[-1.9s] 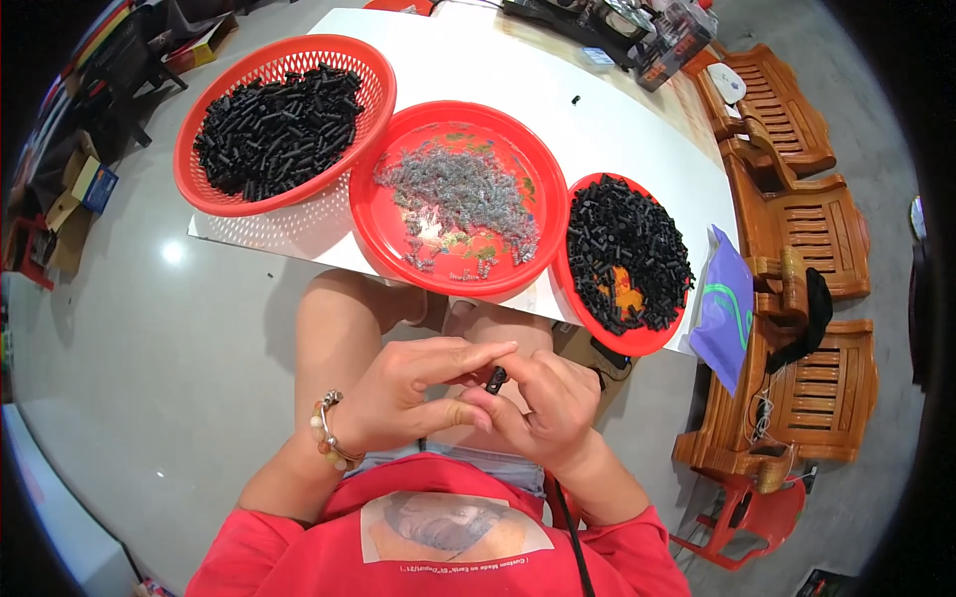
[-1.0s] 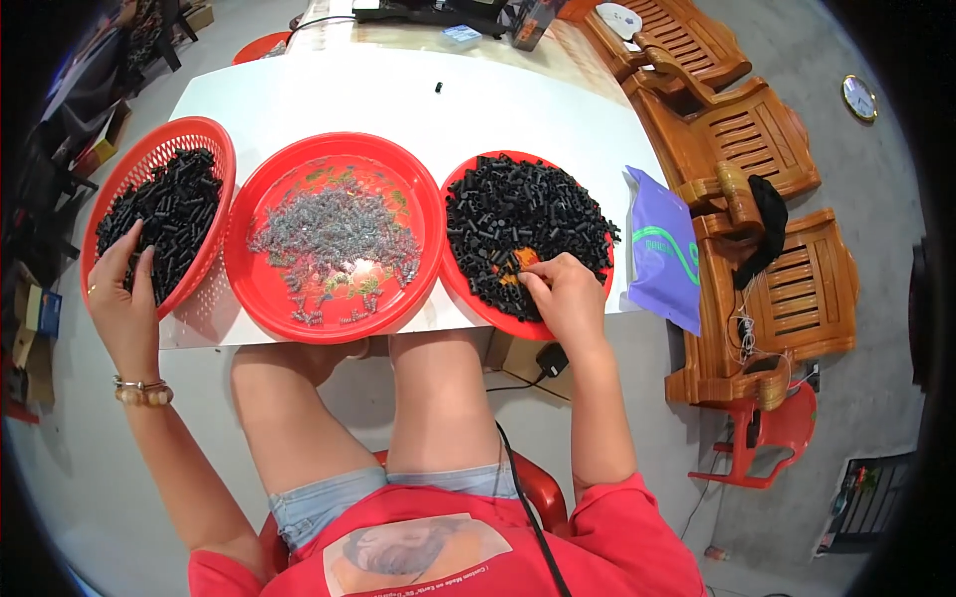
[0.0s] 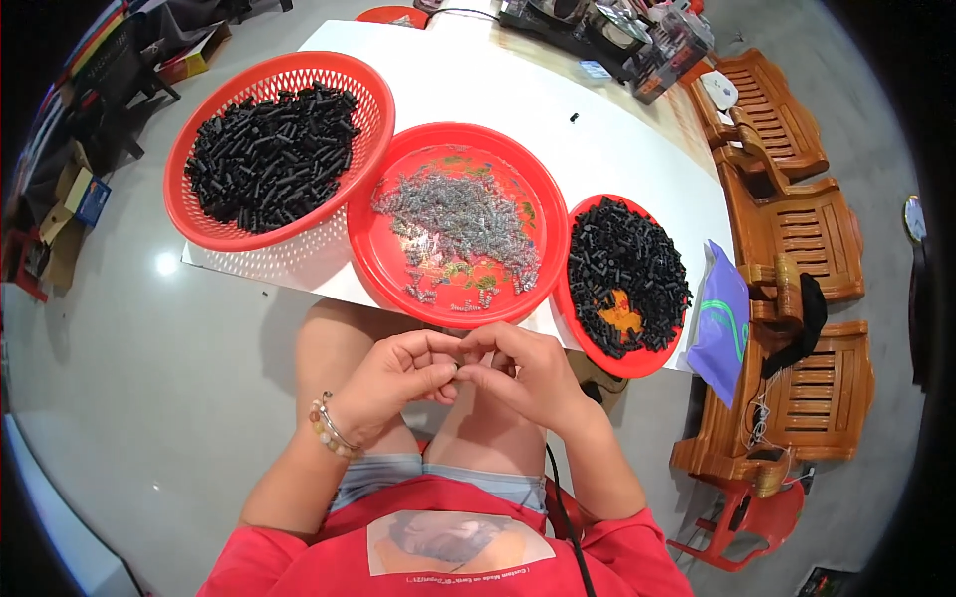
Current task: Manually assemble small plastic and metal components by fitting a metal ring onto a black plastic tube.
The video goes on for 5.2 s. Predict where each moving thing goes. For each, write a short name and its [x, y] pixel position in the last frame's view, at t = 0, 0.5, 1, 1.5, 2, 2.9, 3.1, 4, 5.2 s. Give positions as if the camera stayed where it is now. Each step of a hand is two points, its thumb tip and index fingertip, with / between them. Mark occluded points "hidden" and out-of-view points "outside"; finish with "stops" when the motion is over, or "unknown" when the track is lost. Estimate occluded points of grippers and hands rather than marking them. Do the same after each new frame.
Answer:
black plastic tube: [457, 366] [443, 365] [437, 356] [417, 354] [431, 343] [451, 357] [454, 362] [452, 361] [470, 363]
left hand: [450, 364]/[465, 351] [436, 353]/[445, 347] [429, 345]/[438, 339] [413, 341]/[418, 334] [419, 332]/[434, 327] [438, 348]/[443, 335] [441, 354]/[446, 341] [438, 353]/[455, 341] [455, 355]/[469, 343]
right hand: [471, 366]/[474, 346] [481, 294]/[479, 287] [492, 284]/[488, 277] [498, 270]/[490, 263] [498, 277]/[496, 271] [479, 368]/[485, 362] [472, 373]/[486, 370] [605, 303]/[609, 304] [615, 316]/[616, 314]

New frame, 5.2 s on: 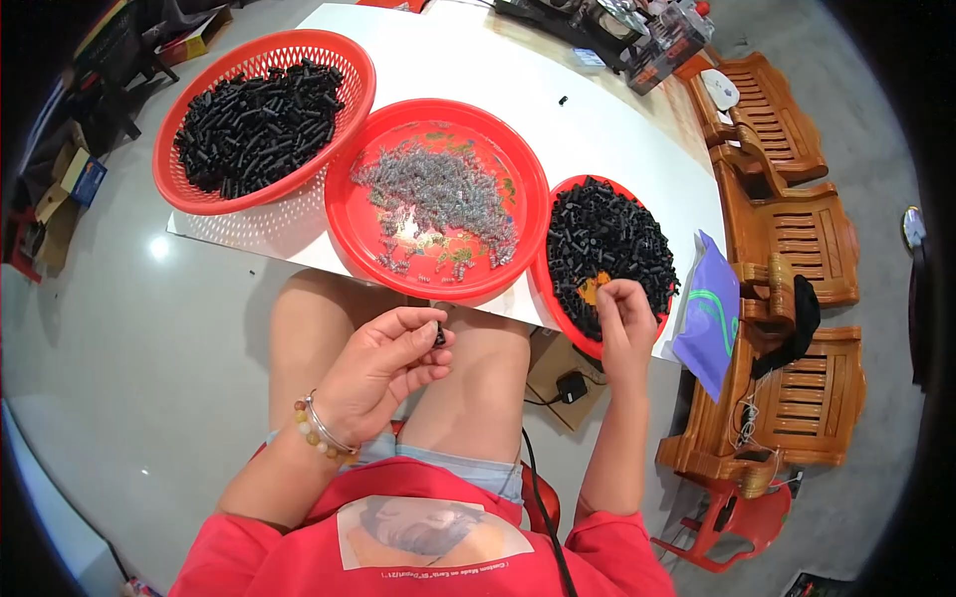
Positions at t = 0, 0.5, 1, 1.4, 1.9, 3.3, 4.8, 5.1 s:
black plastic tube: [439, 334] [466, 354] [463, 365] [457, 363] [457, 389] hidden hidden hidden
small black plastic insert: hidden [473, 370] [465, 374] [457, 378] [452, 404] hidden hidden hidden
left hand: [423, 325]/[439, 315] [446, 342]/[465, 327] [454, 349]/[467, 332] [448, 352]/[463, 322] [453, 380]/[469, 317] [267, 188]/[272, 156] [435, 353]/[441, 332] [412, 340]/[410, 322]
right hand: [596, 296]/[597, 294] [473, 379]/[480, 368] [471, 382]/[475, 379] [458, 397]/[479, 373] [444, 409]/[457, 360] [561, 306]/[566, 290] [451, 347]/[454, 340] [475, 263]/[467, 249]

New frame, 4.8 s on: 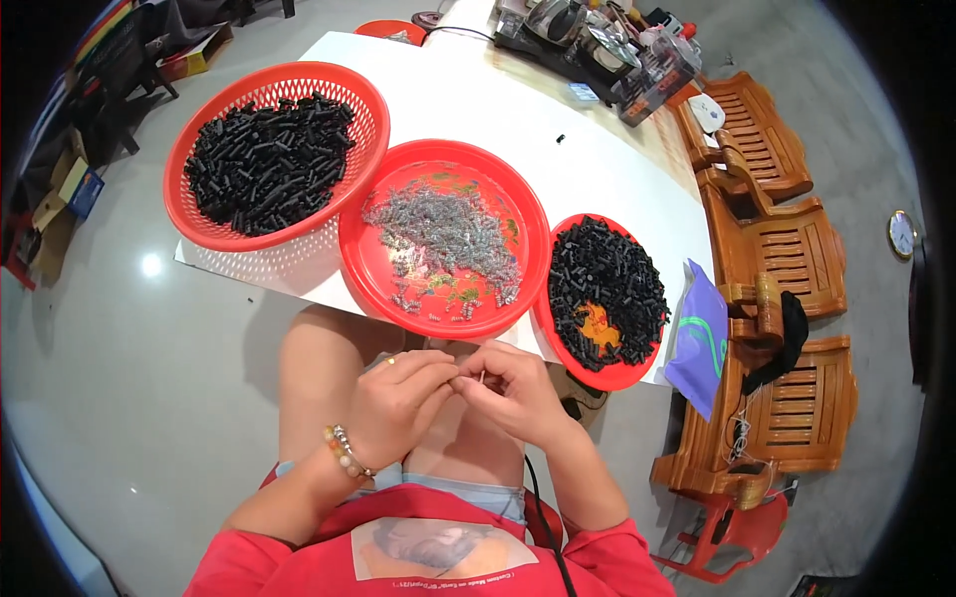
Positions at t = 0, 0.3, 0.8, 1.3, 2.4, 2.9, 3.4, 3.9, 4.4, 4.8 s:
black plastic tube: hidden [416, 367] [386, 350] [364, 336] [364, 335] [363, 334] [360, 334] [397, 339] [445, 371] [441, 383]
small metal spring: hidden hidden hidden hidden hidden hidden hidden [459, 353] [453, 382] hidden
left hand: [448, 387]/[453, 368] [425, 376]/[422, 358] [395, 358]/[391, 346] [370, 342]/[370, 334] [375, 342]/[372, 333] [376, 342]/[371, 333] [373, 341]/[368, 333] [384, 332]/[399, 326] [427, 366]/[440, 357] [423, 375]/[441, 372]
right hand: [462, 382]/[464, 375] [482, 301]/[474, 288] [475, 295]/[466, 288] [466, 288]/[469, 282] [458, 308]/[459, 300] [460, 305]/[457, 295] [473, 292]/[469, 280] [467, 359]/[475, 326] [462, 389]/[475, 358] [456, 399]/[482, 356]

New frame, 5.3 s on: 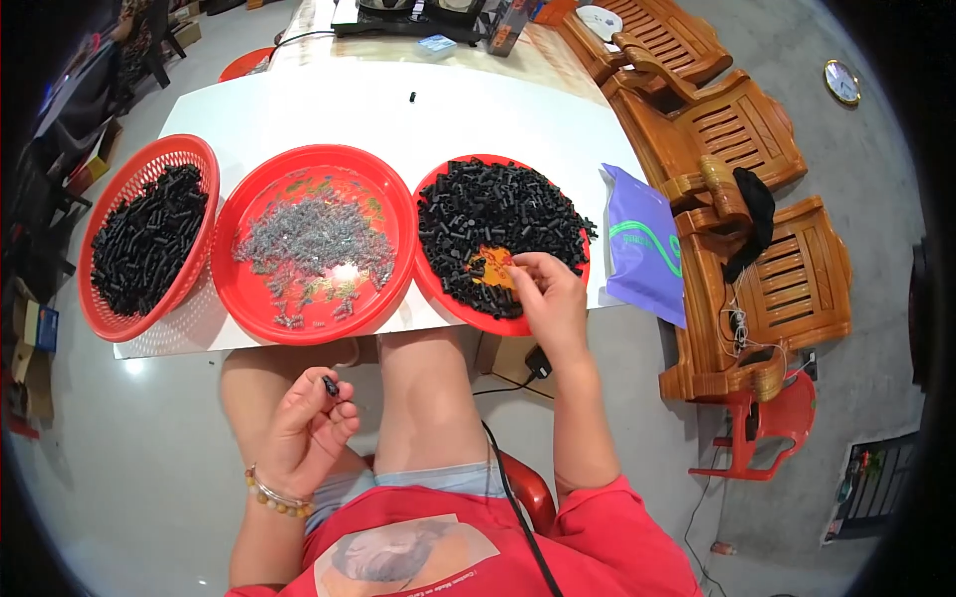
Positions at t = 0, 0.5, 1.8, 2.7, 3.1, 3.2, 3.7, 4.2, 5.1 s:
black plastic tube: [330, 385] [335, 382] [350, 397] [354, 402] [361, 414] [363, 417] [360, 427] [360, 426] [312, 376]
small black plastic insert: hidden hidden [360, 401] [374, 413] [370, 427] [372, 432] [363, 443] [362, 440] hidden
left hand: [311, 379]/[326, 376] [317, 374]/[331, 371] [330, 393]/[348, 384] [330, 400]/[345, 384] [341, 410]/[353, 392] [343, 410]/[356, 390] [347, 419]/[356, 387] [373, 473]/[363, 384] [308, 391]/[307, 347]
right hand: [514, 270]/[516, 264] [518, 264]/[524, 262] [378, 402]/[361, 384] [370, 422]/[377, 413] [362, 435]/[367, 411] [363, 444]/[364, 404] [363, 457]/[347, 406] [367, 444]/[353, 403] [352, 417]/[342, 360]

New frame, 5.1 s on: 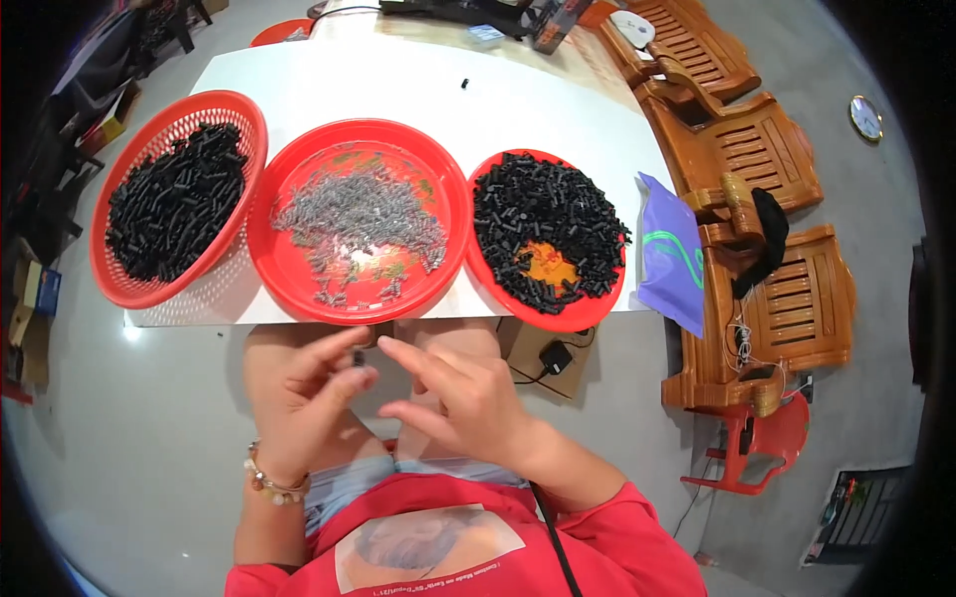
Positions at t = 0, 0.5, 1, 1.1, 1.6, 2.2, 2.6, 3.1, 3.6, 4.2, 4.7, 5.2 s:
black plastic tube: hidden hidden hidden hidden [380, 375] [369, 358] [352, 347] [356, 324] [375, 343] [366, 367] stops
small metal spring: hidden hidden hidden hidden hidden hidden [394, 290] [394, 303] [385, 349] hidden hidden hidden
left hand: [354, 374]/[356, 328] [169, 227]/[166, 195] [369, 348]/[373, 334] [412, 370]/[412, 347] [391, 383]/[382, 337] [370, 367]/[375, 353] [345, 345]/[359, 328] [340, 327]/[353, 312] [353, 343]/[368, 326] [346, 363]/[363, 353] stops
right hand: [399, 403]/[397, 344] [563, 283]/[562, 275] [563, 292]/[568, 287] [527, 318]/[528, 310] [388, 368]/[399, 357] [404, 290]/[401, 281] [405, 288]/[404, 282] [401, 306]/[403, 301] [393, 353]/[397, 343] [509, 309]/[516, 306] [574, 264]/[574, 253] [585, 263]/[577, 255]

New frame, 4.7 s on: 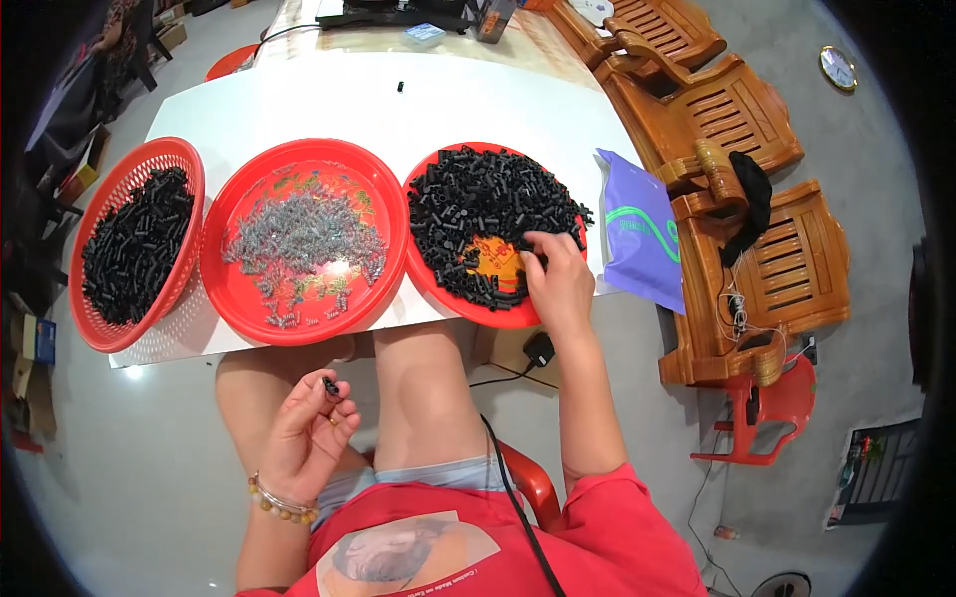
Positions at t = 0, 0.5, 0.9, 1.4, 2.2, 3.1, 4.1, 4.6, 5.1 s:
black plastic tube: [330, 387] [324, 386] [327, 385] [361, 388] [366, 408] [363, 423] [367, 435] [357, 432] [325, 406]
small black plastic insert: hidden hidden hidden [401, 395] [375, 417] [366, 431] [366, 450] [358, 446] hidden
left hand: [311, 383]/[326, 374] [305, 383]/[320, 374] [308, 381]/[323, 373] [337, 387]/[353, 372] [342, 409]/[358, 390] [350, 423]/[360, 401] [380, 495]/[369, 395] [377, 484]/[362, 400] [328, 423]/[330, 372]
right hand: [531, 254]/[530, 243] [542, 251]/[533, 244] [507, 256]/[508, 250] [412, 404]/[410, 391] [393, 429]/[377, 429] [381, 453]/[362, 441] [368, 446]/[367, 418] [360, 450]/[353, 416] [341, 440]/[327, 387]

